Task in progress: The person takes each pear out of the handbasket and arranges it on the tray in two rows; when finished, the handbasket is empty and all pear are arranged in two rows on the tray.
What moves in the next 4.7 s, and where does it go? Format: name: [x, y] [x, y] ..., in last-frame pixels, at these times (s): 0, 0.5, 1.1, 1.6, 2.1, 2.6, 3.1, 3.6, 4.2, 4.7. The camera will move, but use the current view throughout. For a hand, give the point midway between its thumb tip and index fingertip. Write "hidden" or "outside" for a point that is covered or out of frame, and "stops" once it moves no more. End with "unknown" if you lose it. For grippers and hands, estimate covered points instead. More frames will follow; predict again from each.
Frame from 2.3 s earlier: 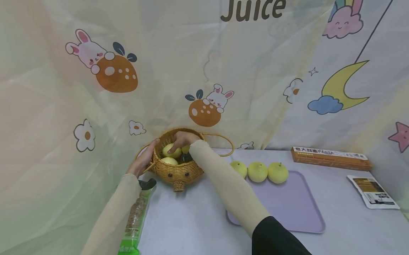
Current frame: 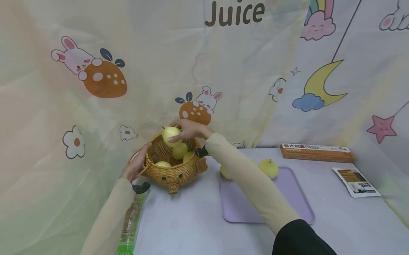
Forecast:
yellow-green pear: [171, 136] [199, 129] [226, 140] [233, 157] [234, 170] [236, 180] [235, 184] stops
right hand: [169, 135] [195, 128] [224, 140] [232, 157] [234, 170] [234, 180] [233, 185] stops

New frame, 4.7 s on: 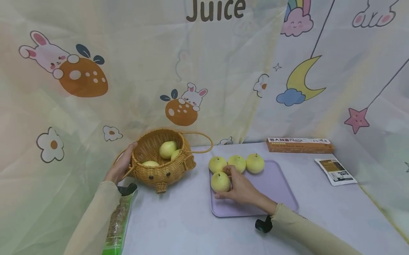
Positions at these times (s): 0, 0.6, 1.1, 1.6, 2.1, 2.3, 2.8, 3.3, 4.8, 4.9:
yellow-green pear: [168, 149] [168, 149] [168, 149] [168, 149] [168, 149] [168, 149] [168, 149] [161, 154] [154, 150] [154, 149]
right hand: [220, 183] [196, 149] [165, 136] [155, 131] [159, 133] [161, 136] [163, 144] [159, 151] [151, 149] [150, 147]

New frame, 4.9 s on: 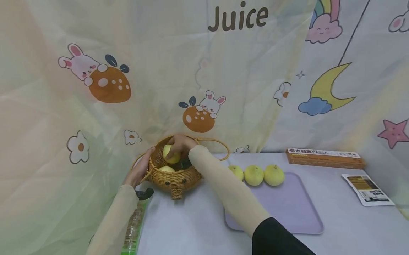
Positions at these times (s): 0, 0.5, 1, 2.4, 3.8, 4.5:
yellow-green pear: [171, 154] [177, 143] [196, 136] [252, 165] [268, 200] [260, 198]
right hand: [167, 152] [172, 141] [191, 134] [249, 164] [266, 200] [258, 196]

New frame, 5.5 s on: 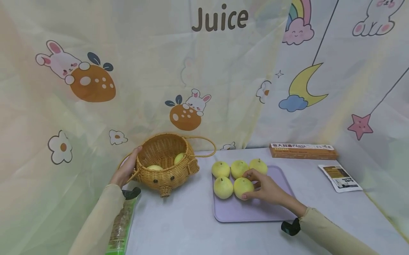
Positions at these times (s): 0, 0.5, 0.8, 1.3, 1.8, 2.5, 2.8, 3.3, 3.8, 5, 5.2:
right hand: [244, 188] [245, 188] [245, 185] [218, 161] [186, 140] [153, 135] [149, 140] [147, 153] [148, 164] [152, 171] [152, 172]

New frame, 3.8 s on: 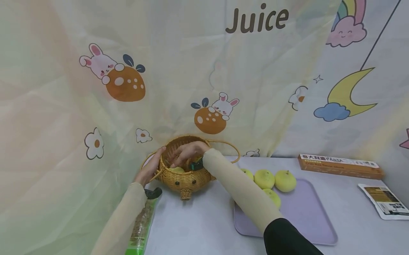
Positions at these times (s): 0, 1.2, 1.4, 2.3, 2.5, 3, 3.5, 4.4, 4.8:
yellow-green pear: [177, 170] [175, 169] [175, 169] [173, 166] [174, 164] [178, 152] [194, 143] [239, 141] [261, 151]
right hand: [171, 165] [174, 172] [174, 173] [171, 167] [172, 164] [177, 153] [191, 143] [237, 141] [260, 149]

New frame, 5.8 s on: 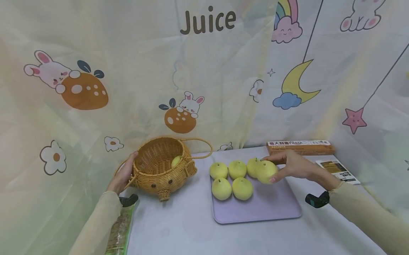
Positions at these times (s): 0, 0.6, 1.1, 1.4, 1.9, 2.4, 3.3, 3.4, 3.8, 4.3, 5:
yellow-green pear: [267, 172] [269, 184] [266, 185] [264, 184] [262, 184] stops
right hand: [268, 172] [270, 183] [269, 187] [268, 186] [269, 184] [274, 171] [191, 136] [183, 135] [162, 133] [158, 153] [171, 164]

